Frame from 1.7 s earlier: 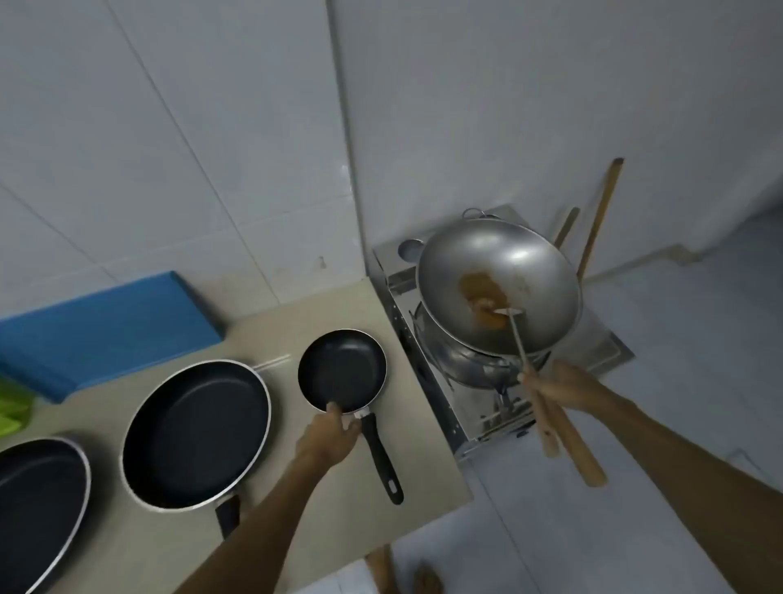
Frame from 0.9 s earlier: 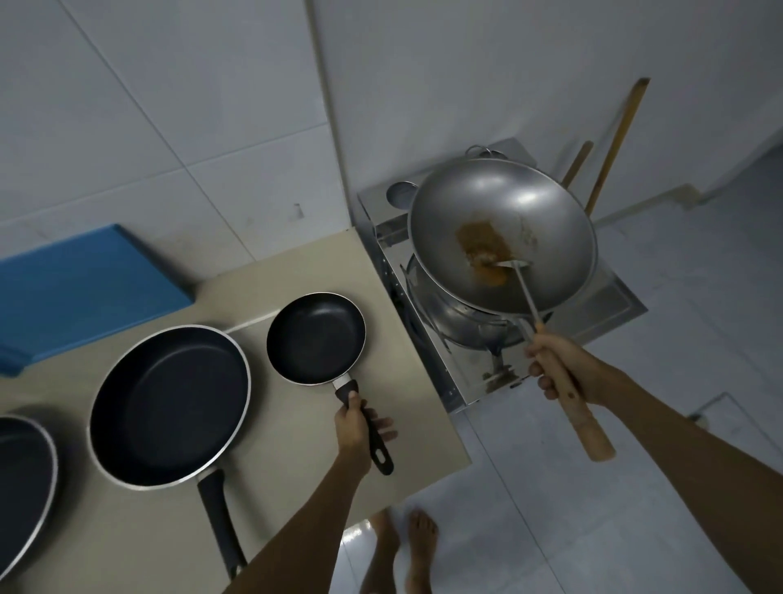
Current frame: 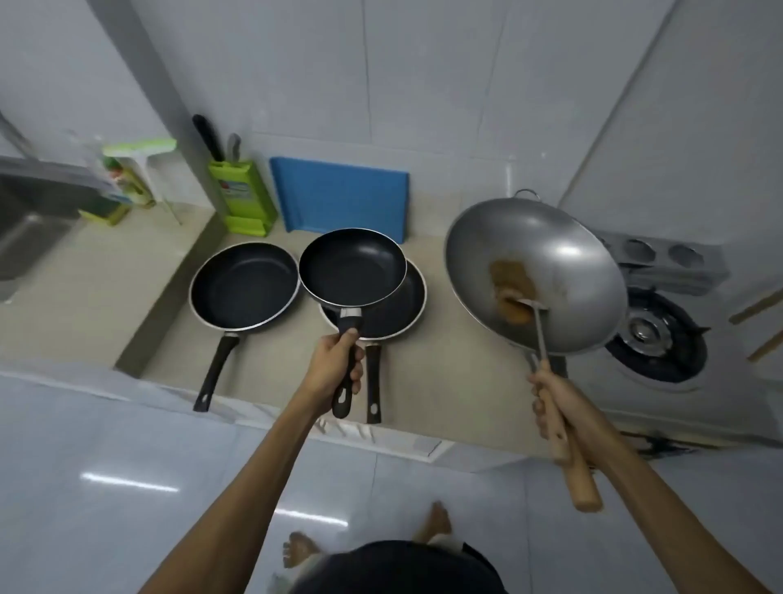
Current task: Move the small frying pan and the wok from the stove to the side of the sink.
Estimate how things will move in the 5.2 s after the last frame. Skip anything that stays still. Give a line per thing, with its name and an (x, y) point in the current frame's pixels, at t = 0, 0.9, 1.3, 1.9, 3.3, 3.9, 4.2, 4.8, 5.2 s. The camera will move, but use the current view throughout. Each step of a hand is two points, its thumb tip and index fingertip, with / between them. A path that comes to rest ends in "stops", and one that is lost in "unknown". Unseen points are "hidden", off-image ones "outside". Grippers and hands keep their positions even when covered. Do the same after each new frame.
small black frying pan: (352, 268) outside outside outside outside outside outside outside outside
steel wok with wooden-handled spatula: (536, 277) (143, 258) (6, 238) outside outside outside outside outside outside
left hand: (354, 331)/(359, 349) outside outside outside outside outside outside outside outside
right hand: (528, 381)/(539, 394) (48, 372)/(55, 380) outside outside outside outside outside outside outside

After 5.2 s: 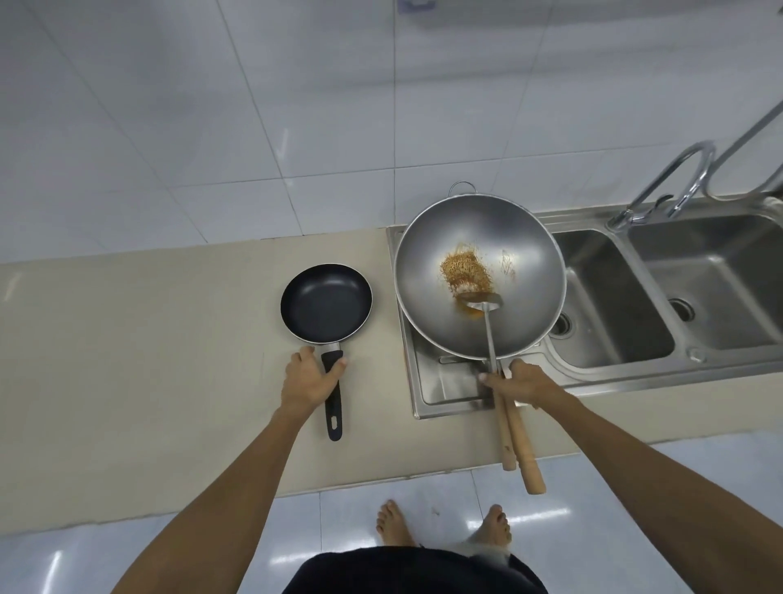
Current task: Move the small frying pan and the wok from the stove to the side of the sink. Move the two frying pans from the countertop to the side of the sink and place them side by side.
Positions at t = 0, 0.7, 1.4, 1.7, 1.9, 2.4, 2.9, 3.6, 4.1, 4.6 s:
left hand: (344, 362)/(311, 355) (569, 287)/(539, 253) outside outside outside outside outside outside outside outside
right hand: (480, 377)/(510, 378) outside outside outside outside outside outside outside outside outside

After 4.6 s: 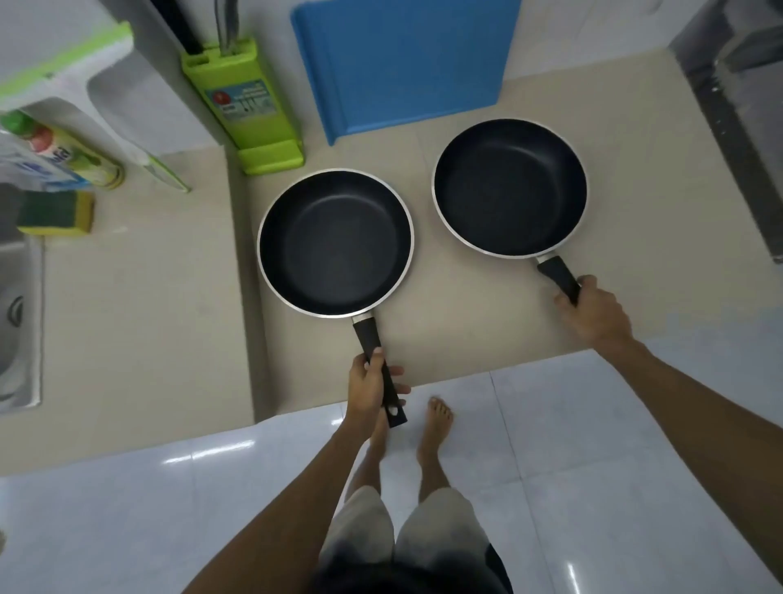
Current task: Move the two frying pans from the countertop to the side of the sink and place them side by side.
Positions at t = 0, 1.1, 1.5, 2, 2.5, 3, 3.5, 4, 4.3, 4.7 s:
large black frying pan: (335, 242) (326, 240) (174, 247) outside outside outside outside outside outside outside
large black frying pan: (510, 189) (512, 181) (433, 157) outside outside outside outside outside outside outside
left hand: (380, 351)/(385, 358) (358, 342)/(376, 360) (212, 402)/(244, 428) outside outside outside outside outside outside outside
right hand: (559, 295)/(581, 292) (532, 282)/(536, 311) (476, 293)/(481, 331) outside outside outside outside outside outside outside

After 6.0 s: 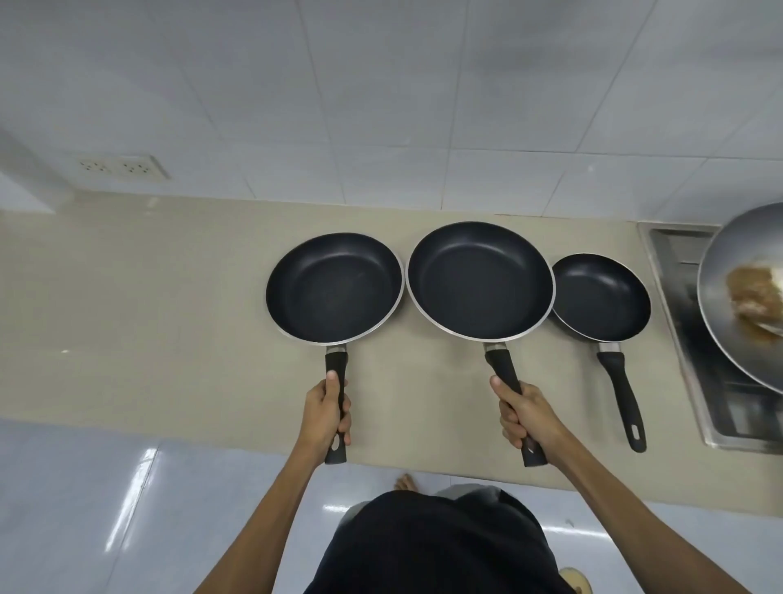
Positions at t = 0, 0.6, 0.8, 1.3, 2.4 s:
right hand: (490, 380)/(511, 411) (492, 369)/(483, 407) (489, 367)/(481, 405) (495, 366)/(494, 407) (490, 371)/(490, 405)

